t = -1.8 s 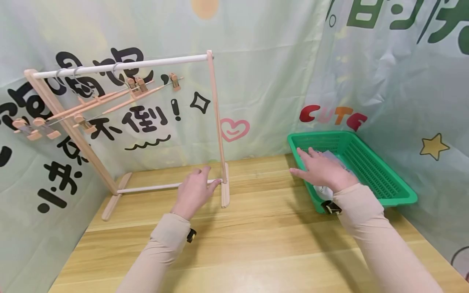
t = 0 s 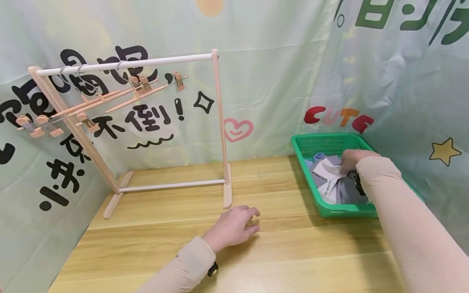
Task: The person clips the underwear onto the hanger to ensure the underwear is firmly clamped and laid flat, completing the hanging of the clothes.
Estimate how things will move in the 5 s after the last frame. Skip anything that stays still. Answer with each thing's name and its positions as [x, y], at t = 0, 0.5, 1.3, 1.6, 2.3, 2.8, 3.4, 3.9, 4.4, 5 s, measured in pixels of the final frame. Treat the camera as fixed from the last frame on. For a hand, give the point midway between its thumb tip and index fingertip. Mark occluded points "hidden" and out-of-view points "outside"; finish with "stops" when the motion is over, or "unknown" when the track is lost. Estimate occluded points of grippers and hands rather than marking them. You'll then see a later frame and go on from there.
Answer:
gray underwear with white waistband: [338, 182] [340, 179] [341, 175] [340, 171] [324, 147] [291, 160] [266, 197] [261, 186] [263, 190] [264, 189]
left hand: [264, 224] [263, 223] [258, 222] [257, 222] [253, 221] [243, 208] [237, 201] [243, 193] [249, 188] [249, 190]
right hand: [350, 172] [349, 164] [350, 153] [350, 145] [335, 115] [294, 131] [267, 169] [259, 208] [267, 219] [269, 215]

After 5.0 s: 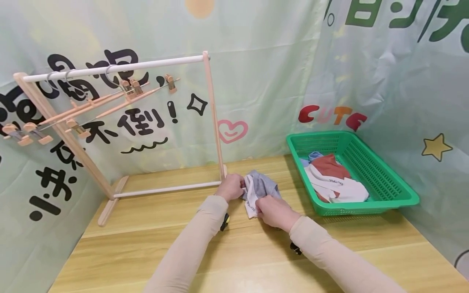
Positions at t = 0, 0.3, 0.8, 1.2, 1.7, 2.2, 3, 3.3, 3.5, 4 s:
gray underwear with white waistband: [260, 190] [258, 191] [265, 202] [266, 208] [262, 203] [292, 152] [272, 208] [270, 210] [271, 214] [272, 220]
left hand: [246, 191] [243, 184] [240, 176] [239, 183] [242, 180] [264, 124] [264, 198] [263, 209] [261, 213] [260, 216]
right hand: [266, 216] [272, 213] [298, 222] [295, 244] [287, 234] [314, 160] [291, 241] [298, 250] [305, 256] [276, 211]

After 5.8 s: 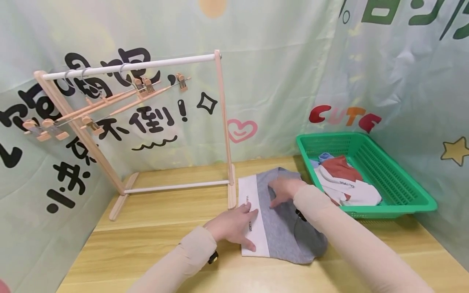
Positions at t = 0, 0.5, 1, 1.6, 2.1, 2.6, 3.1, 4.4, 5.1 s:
left hand: [261, 231] [259, 238] [259, 236] [259, 237] [258, 234] [225, 182] [157, 126] [127, 114] [128, 111]
right hand: [274, 197] [283, 217] [285, 217] [287, 218] [287, 218] [279, 205] [272, 202] stops

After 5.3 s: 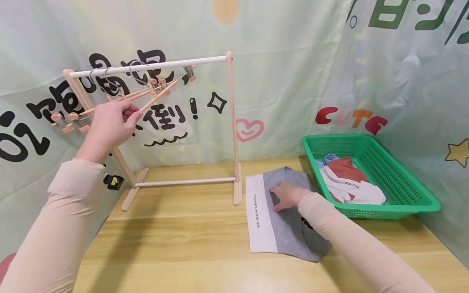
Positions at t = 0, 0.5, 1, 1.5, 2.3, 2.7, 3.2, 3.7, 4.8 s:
wooden clip hanger: [152, 101] [172, 134] [203, 174] [224, 191] [242, 200] [242, 203] stops
left hand: [143, 114] [160, 152] [192, 193] [216, 210] [240, 216] [245, 219] [250, 222] [244, 230] [240, 238]
right hand: [276, 203] [276, 202] [276, 202] [276, 202] [276, 202] [276, 202] [276, 202] [270, 215] [268, 251]

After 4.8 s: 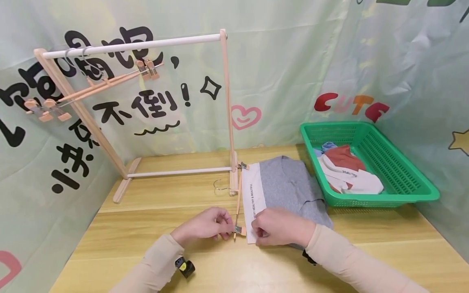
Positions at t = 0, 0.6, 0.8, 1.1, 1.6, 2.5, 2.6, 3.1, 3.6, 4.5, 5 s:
gray underwear with white waistband: [283, 199] [283, 198] [283, 198] [283, 199] [283, 199] [283, 199] [283, 199] [283, 200] [283, 198] [275, 207] [276, 209]
left hand: [237, 230] [235, 236] [235, 236] [234, 236] [235, 235] [241, 234] [242, 234] [246, 236] [244, 238] [244, 166] [242, 169]
right hand: [265, 242] [263, 240] [261, 245] [258, 244] [261, 241] [264, 243] [263, 243] [261, 243] [261, 229] [252, 168] [253, 172]

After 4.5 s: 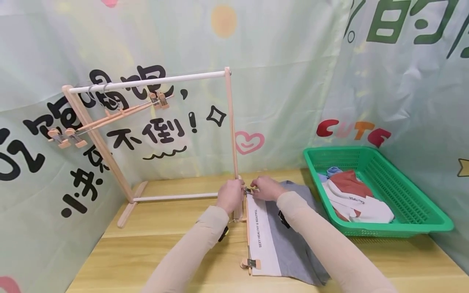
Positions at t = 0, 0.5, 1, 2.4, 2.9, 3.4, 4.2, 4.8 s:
gray underwear with white waistband: [281, 234] [282, 237] [284, 247] [282, 244] [281, 241] stops
wooden clip hanger: [247, 224] [248, 230] [250, 238] [242, 237] stops
left hand: [248, 191] [247, 194] [243, 201] [235, 203] [234, 197] [235, 195] [237, 194] [239, 197]
right hand: [256, 193] [258, 197] [253, 200] [247, 195] [247, 191] stops

